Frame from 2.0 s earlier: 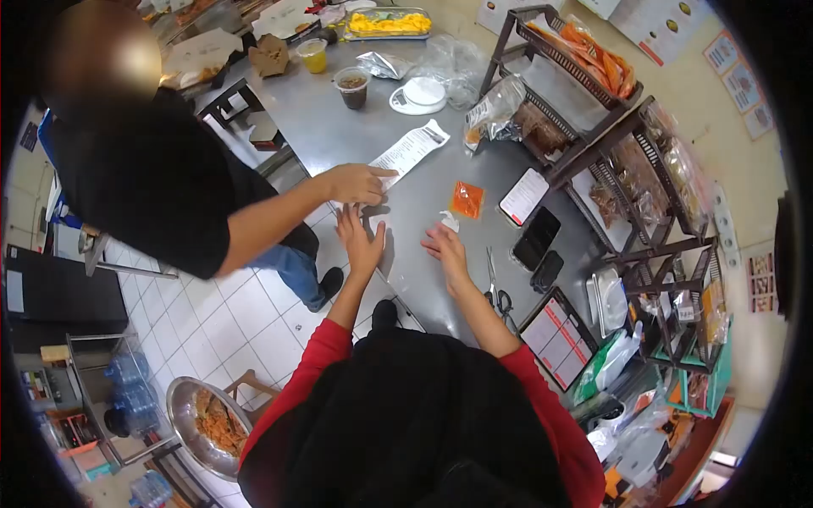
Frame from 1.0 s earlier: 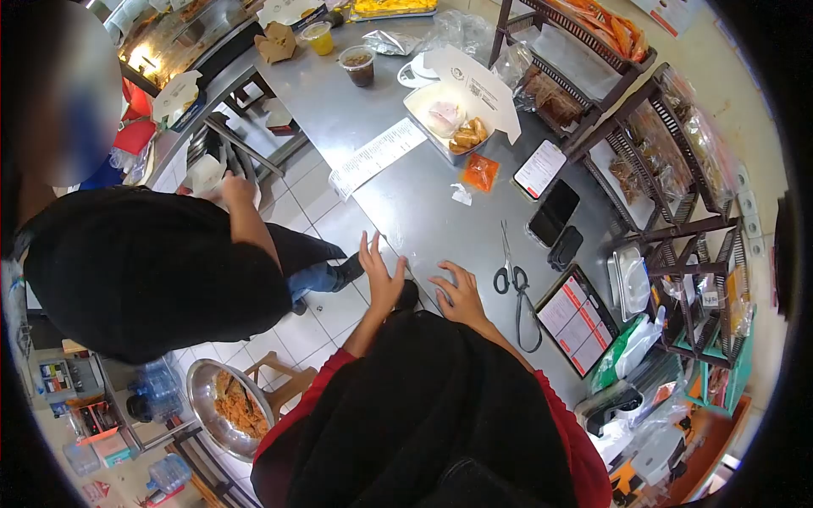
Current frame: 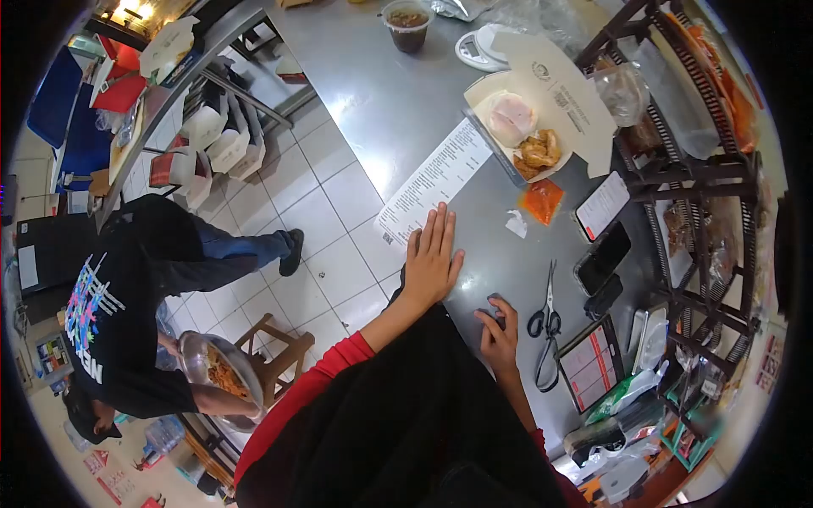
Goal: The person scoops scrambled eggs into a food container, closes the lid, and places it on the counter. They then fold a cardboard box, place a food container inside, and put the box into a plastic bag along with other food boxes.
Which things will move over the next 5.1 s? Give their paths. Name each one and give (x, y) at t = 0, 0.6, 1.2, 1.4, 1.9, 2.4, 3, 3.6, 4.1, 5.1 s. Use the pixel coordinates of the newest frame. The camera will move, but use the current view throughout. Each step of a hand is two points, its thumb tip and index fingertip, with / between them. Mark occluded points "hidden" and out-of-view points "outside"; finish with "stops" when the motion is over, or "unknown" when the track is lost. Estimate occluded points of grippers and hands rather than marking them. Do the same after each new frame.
orange and white printed takeaway box: hidden hidden hidden hidden hidden hidden hidden outside outside (264, 347)
left hand: (459, 254)/(450, 215) (444, 258)/(451, 220) (406, 196)/(445, 158) (402, 199)/(444, 159) (401, 158)/(416, 155) outside outside outside outside (266, 364)/(264, 357)
right hand: (490, 324)/(479, 313) (492, 318)/(489, 304) (436, 200)/(446, 186) (435, 199)/(446, 185) (430, 353)/(433, 356) (377, 476)/(378, 472) outside outside outside (449, 426)/(456, 395)

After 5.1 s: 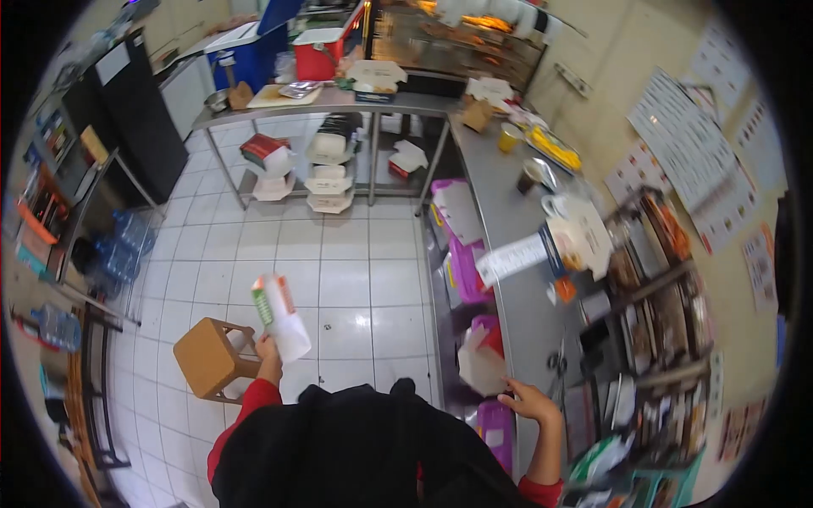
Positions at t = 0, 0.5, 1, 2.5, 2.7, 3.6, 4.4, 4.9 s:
orange and white printed takeaway box: (282, 317) (260, 286) (256, 146) (373, 82) (388, 74) (420, 79) (394, 87) (363, 109)
left hand: (271, 333)/(272, 327) (264, 285)/(265, 284) (254, 139)/(261, 139) (378, 75)/(382, 69) (401, 76)/(405, 72) (428, 69)/(428, 61) (395, 79)/(396, 83) (352, 97)/(352, 103)
right hand: (499, 398)/(505, 377) (391, 163)/(388, 157) (282, 73)/(281, 71) (380, 53)/(381, 52) (420, 48)/(424, 43) (426, 47)/(431, 45) (401, 39)/(395, 31) (405, 38)/(402, 34)

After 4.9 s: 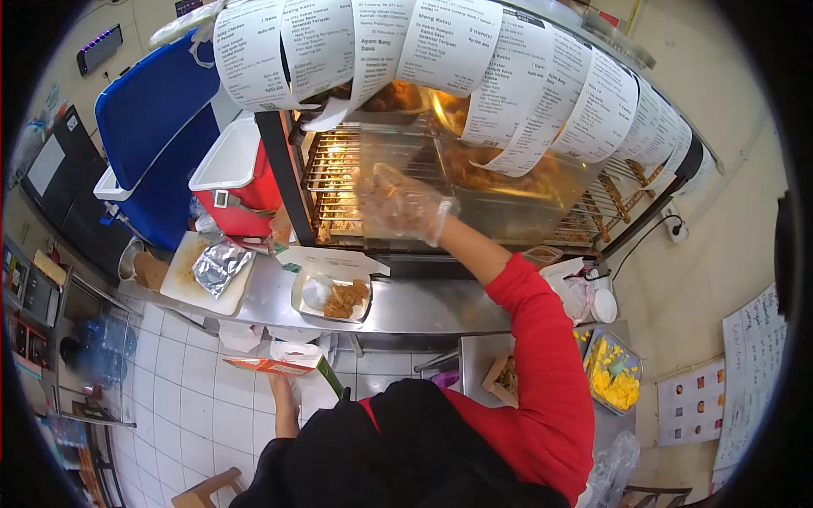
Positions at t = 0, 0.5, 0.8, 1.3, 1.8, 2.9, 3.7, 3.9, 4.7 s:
orange and white printed takeaway box: (302, 377) (298, 344) (330, 350) (285, 302) (383, 261) (355, 249) (345, 253) (357, 253) (381, 248)
sliding glass door of the food warmer: (473, 190) (576, 204) stops
left hand: (279, 360)/(285, 355) (293, 367)/(294, 359) (309, 383)/(313, 363) (279, 339)/(275, 316) (386, 300)/(376, 279) (357, 279)/(357, 264) (349, 281)/(349, 267) (358, 280)/(359, 266) (375, 271)/(387, 257)
right hand: (384, 189)/(374, 180) (508, 220)/(502, 198) (472, 158)/(487, 138) (465, 151)/(481, 134) (486, 150)/(497, 145) (467, 163)/(476, 153) (472, 147)/(491, 138) (468, 152)/(480, 138) (406, 225)/(395, 239)

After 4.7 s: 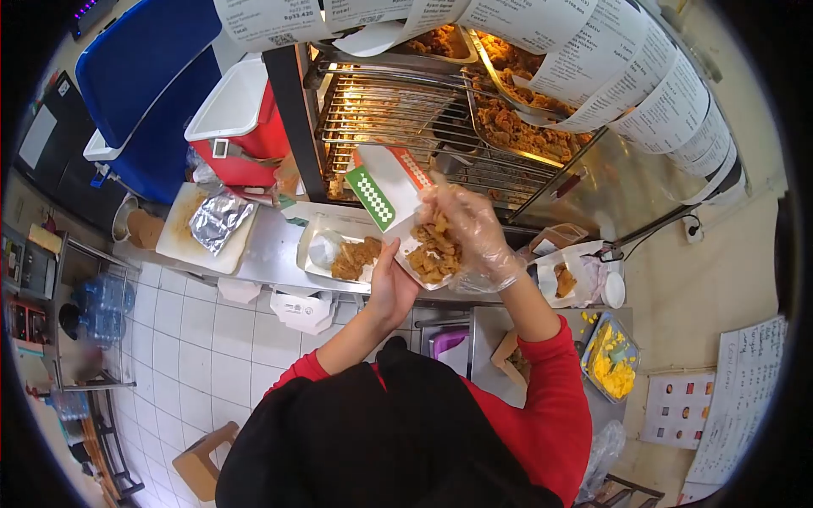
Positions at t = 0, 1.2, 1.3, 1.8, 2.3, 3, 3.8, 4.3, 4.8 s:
orange and white printed takeaway box: (409, 217) (282, 270) (291, 271) (386, 360) (513, 464) (513, 464) (505, 453) (473, 472) (487, 465)
sliding glass door of the food warmer: (619, 190) (607, 199) (577, 204) (450, 167) stops
left hand: (398, 240)/(411, 223) (260, 297)/(274, 282) (258, 291)/(277, 279) (352, 337)/(369, 336) (492, 456)/(480, 433) outside/(453, 507) (506, 458)/(518, 441) (461, 479)/(484, 485) (477, 496)/(516, 500)
right hand: (442, 194)/(426, 208) (548, 173)/(537, 173) (490, 166)/(488, 171) (452, 454)/(465, 425) outside outside (522, 471)/(545, 466) (477, 505)/(498, 501) (469, 492)/(515, 493)

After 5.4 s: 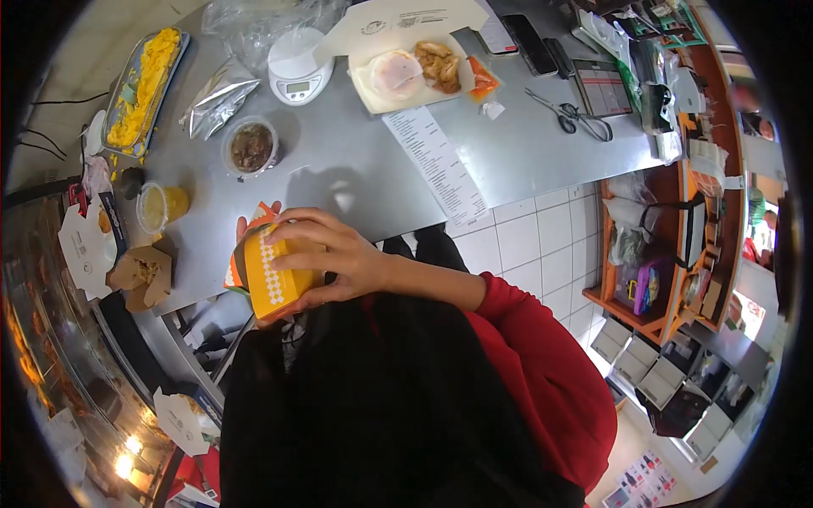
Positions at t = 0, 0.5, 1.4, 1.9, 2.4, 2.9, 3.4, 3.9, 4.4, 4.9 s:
orange and white printed takeaway box: (273, 264) (480, 196) (524, 154) (524, 154) (524, 154) (530, 145) (532, 139) (450, 157) (367, 161) (367, 161)
pale green egg scoop: (128, 94) (128, 94) (128, 94) (128, 94) (128, 94) (128, 94) (128, 94) (128, 94) (124, 97) (112, 113)
left hand: (237, 227)/(271, 201) (553, 220)/(514, 167) (656, 131)/(655, 110) (664, 135)/(662, 121) (659, 132)/(656, 119) (567, 167)/(541, 129) (576, 176)/(536, 131) (489, 194)/(444, 144) (94, 234)/(106, 243) (98, 150)/(106, 134)
right hand: (299, 305)/(278, 268) (589, 210)/(574, 191) (667, 119)/(660, 117) (671, 123)/(666, 117) (664, 148)/(664, 147) (581, 164)/(580, 170) (564, 157)/(569, 163) (494, 99)/(489, 102) (120, 108)/(109, 119) (94, 120)/(95, 121)

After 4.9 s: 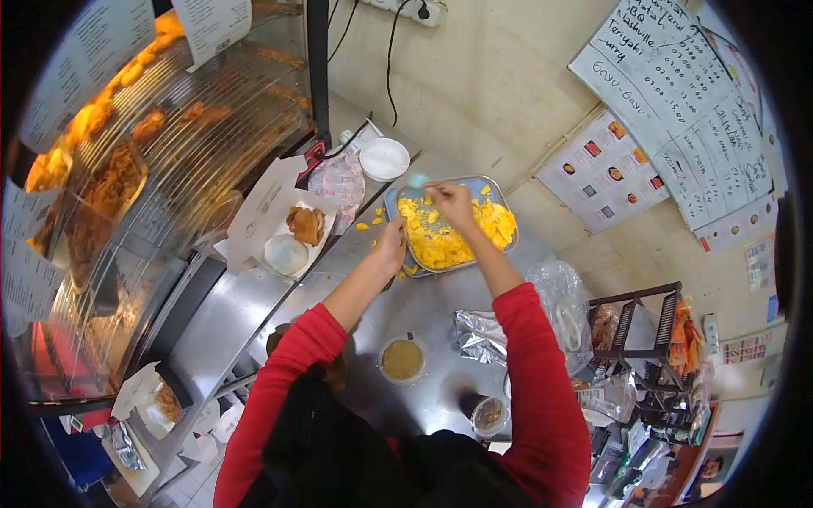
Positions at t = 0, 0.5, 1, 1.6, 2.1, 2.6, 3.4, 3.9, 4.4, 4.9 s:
pale green egg scoop: (419, 184) (423, 225) (341, 187) (397, 180) (457, 205) (455, 210) (451, 219) (427, 220) (422, 213) (548, 358)
left hand: (405, 217)/(419, 215) (406, 211)/(416, 211) (289, 260)/(293, 255) (333, 243)/(341, 239) (421, 240)/(429, 246) (402, 223)/(413, 235) (395, 224)/(404, 236) (417, 219)/(428, 223) (404, 211)/(419, 209) (393, 218)/(393, 213)
right hand: (431, 191)/(428, 190) (445, 212)/(440, 215) (363, 187)/(360, 188) (413, 187)/(412, 196) (421, 209)/(424, 210) (406, 218)/(410, 214) (464, 211)/(459, 214) (440, 206)/(440, 205) (452, 207)/(449, 208) (577, 379)/(571, 376)

